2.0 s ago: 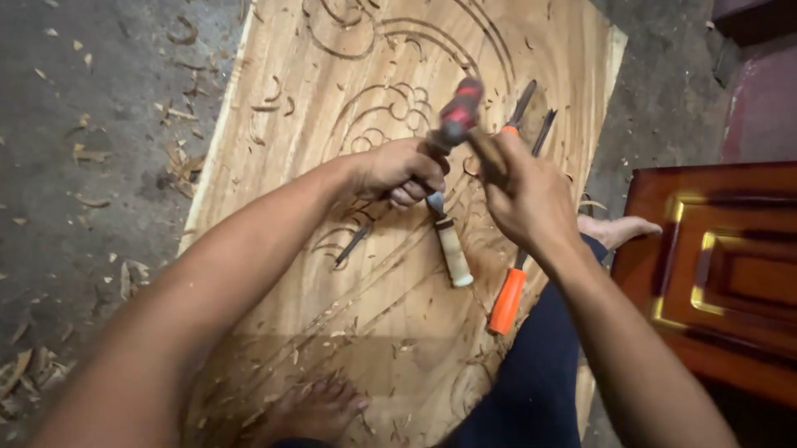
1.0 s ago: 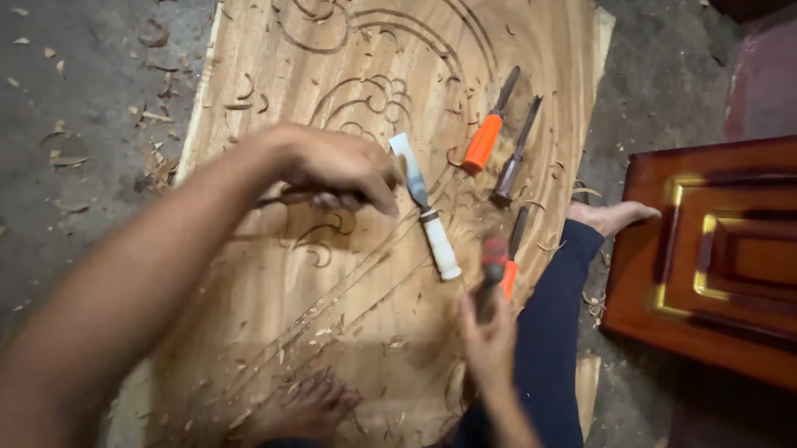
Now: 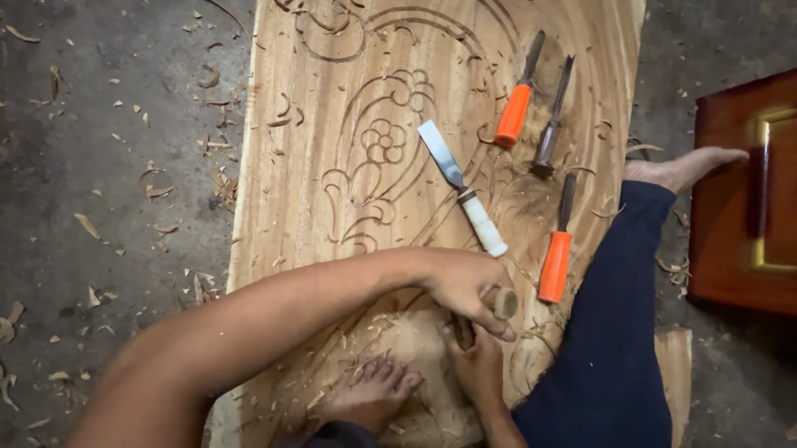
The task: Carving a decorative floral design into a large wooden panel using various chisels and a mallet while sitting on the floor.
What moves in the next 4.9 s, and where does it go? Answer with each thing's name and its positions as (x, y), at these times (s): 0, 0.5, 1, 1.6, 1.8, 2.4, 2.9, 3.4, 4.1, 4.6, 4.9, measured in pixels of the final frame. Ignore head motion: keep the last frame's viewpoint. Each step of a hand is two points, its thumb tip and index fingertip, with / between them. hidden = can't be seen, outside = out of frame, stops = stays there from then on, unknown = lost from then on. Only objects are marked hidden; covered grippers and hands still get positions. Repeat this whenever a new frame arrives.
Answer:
red-headed ball-peen hammer with wooden handle: (463, 333) (560, 378) (526, 335) (552, 325) (577, 319) (536, 282) (573, 259) (522, 224) (528, 195) (479, 201) (490, 186)
narrow chisel with light brown wooden handle: (481, 299) (488, 308) (487, 294) (478, 277) (484, 254) (478, 241) (475, 227) (451, 209) (437, 193) (430, 188) (434, 177)
left hand: (504, 340)/(484, 322) (496, 348)/(494, 338) (495, 319)/(494, 307) (493, 293)/(497, 286) (497, 271)/(502, 267) (489, 250)/(490, 243) (486, 236)/(485, 230) (468, 215)/(469, 203) (452, 199)/(455, 189) (448, 190)/(450, 182) (447, 182)/(453, 173)
right hand: (445, 329)/(461, 311) (518, 350)/(538, 345) (518, 332)/(528, 331) (527, 315)/(536, 316) (532, 302)/(548, 301) (520, 281)/(543, 265) (531, 250)/(545, 247) (505, 237)/(520, 212) (494, 211)/(507, 197) (481, 206)/(496, 181) (482, 198)/(497, 173)

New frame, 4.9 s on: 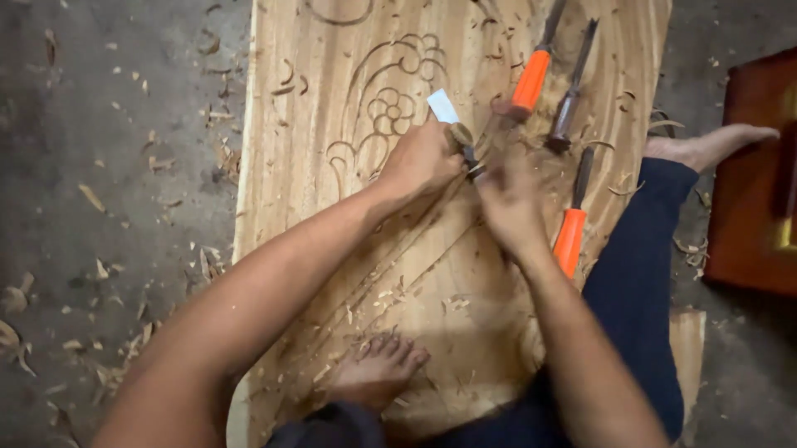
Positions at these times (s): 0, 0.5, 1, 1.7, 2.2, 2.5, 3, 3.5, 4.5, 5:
red-headed ball-peen hammer with wooden handle: (501, 162) (510, 145) (450, 171) (437, 253) (441, 252) (310, 268) (70, 384) (36, 364) (42, 371) (137, 354)
narrow chisel with light brown wooden handle: (440, 153) (425, 147) (394, 165) (218, 275) (222, 313) (227, 328) hidden hidden hidden hidden
left hand: (453, 159)/(461, 149) (438, 150)/(450, 142) (414, 153)/(413, 155) (132, 261)/(159, 280) (150, 321)/(165, 332) (179, 341)/(174, 344) (178, 332)/(173, 296) (148, 303)/(160, 275) (168, 336)/(171, 303) (197, 328)/(192, 302)
right hand: (492, 176)/(508, 148) (481, 166)/(493, 136) (454, 181)/(461, 149) (431, 267)/(441, 249) (425, 264)/(436, 242) (320, 275)/(274, 254) (100, 339)/(104, 333) (66, 320)/(48, 323) (76, 336)/(46, 340) (138, 345)/(149, 338)

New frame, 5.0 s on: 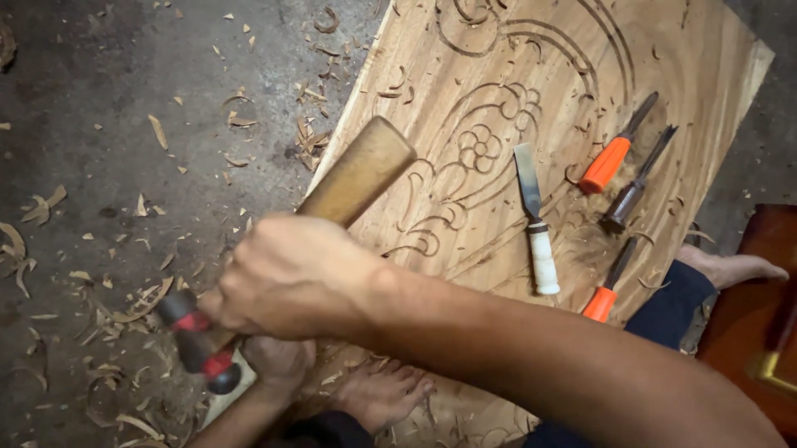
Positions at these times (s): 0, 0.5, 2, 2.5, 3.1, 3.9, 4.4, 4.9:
red-headed ball-peen hammer with wooden handle: (237, 311) (182, 329) (233, 185) (323, 160) (396, 87) (432, 128) (516, 83) (562, 110)
narrow chisel with light brown wooden handle: hidden hidden hidden (351, 216) (373, 193) (388, 204) (420, 174) (449, 183)
left hand: (270, 295)/(264, 265) (282, 289)/(273, 256) (287, 210)/(295, 188) (336, 167)/(343, 173) (393, 140)/(376, 155) (401, 131)/(395, 124) (451, 127)/(445, 129) (490, 149)/(491, 145)
right hand: (243, 303)/(250, 297) (232, 296)/(223, 291) (268, 178)/(275, 169) (361, 151)/(356, 146) (416, 112)/(411, 105) (470, 125)/(454, 104) (519, 119)/(519, 99) (554, 134)/(556, 110)

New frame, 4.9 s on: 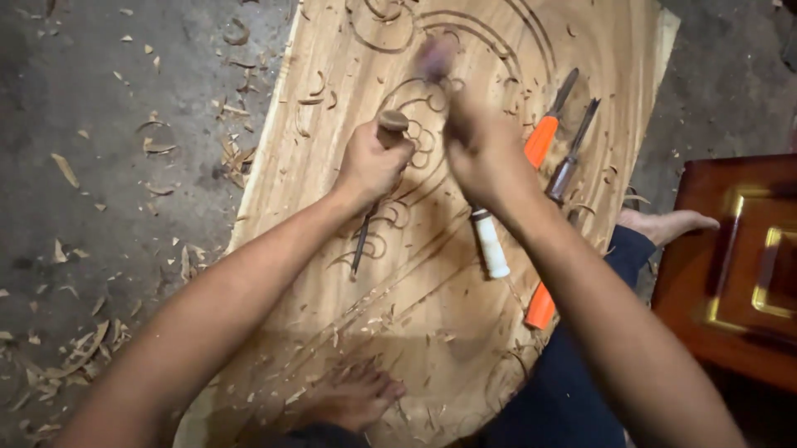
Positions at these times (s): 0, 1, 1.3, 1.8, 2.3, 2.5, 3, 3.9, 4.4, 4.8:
red-headed ball-peen hammer with wooden handle: (456, 102) (570, 163) (544, 232) (527, 296) (550, 323) (517, 328) (456, 326) (468, 341) (542, 358) (513, 320)
narrow chisel with light brown wooden handle: (375, 187) (413, 222) (430, 235) (460, 269) (463, 272) (466, 276) (336, 235) (482, 314) (480, 307) (473, 284)
left hand: (407, 147)/(407, 143) (473, 207)/(480, 202) (481, 235)/(484, 233) (487, 290)/(472, 282) (491, 294)/(499, 292) (485, 299)/(474, 290) (369, 254)/(360, 238) (507, 351)/(498, 338) (485, 332)/(497, 320) (483, 297)/(488, 291)
right hand: (454, 126)/(450, 103) (523, 186)/(534, 171) (518, 238)/(531, 216) (515, 295)/(529, 281) (515, 315)/(524, 312) (502, 323)/(510, 317) (444, 332)/(456, 327) (452, 334)/(462, 331) (525, 352)/(538, 345) (519, 317)/(534, 310)

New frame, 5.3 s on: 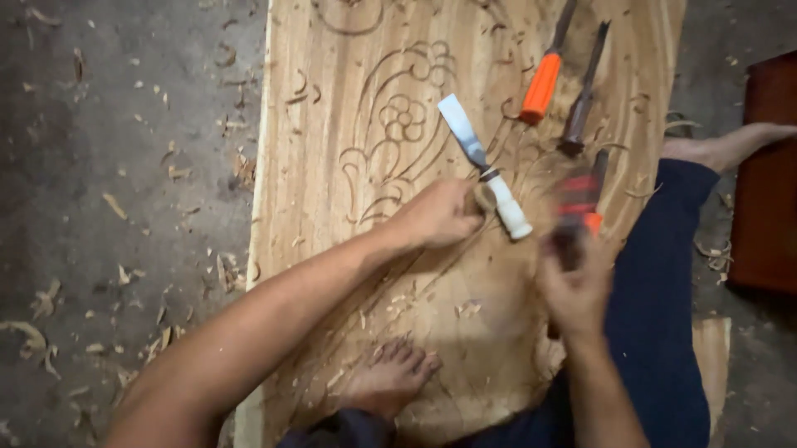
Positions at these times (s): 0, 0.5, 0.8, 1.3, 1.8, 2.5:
red-headed ball-peen hammer with wooden handle: (569, 245) (620, 221) (576, 197) (564, 198) (479, 200) (455, 191)
narrow chisel with light brown wooden handle: (461, 209) (449, 194) (434, 186) (432, 191) (414, 189) (410, 190)
left hand: (475, 219)/(475, 212) (467, 201)/(466, 192) (452, 194)/(454, 180) (448, 198)/(450, 189) (434, 196)/(440, 190) (431, 190)/(431, 186)
right hand: (546, 243)/(566, 220) (562, 206)/(579, 206) (530, 207)/(539, 201) (534, 192)/(553, 186) (484, 219)/(485, 186) (495, 182)/(499, 171)

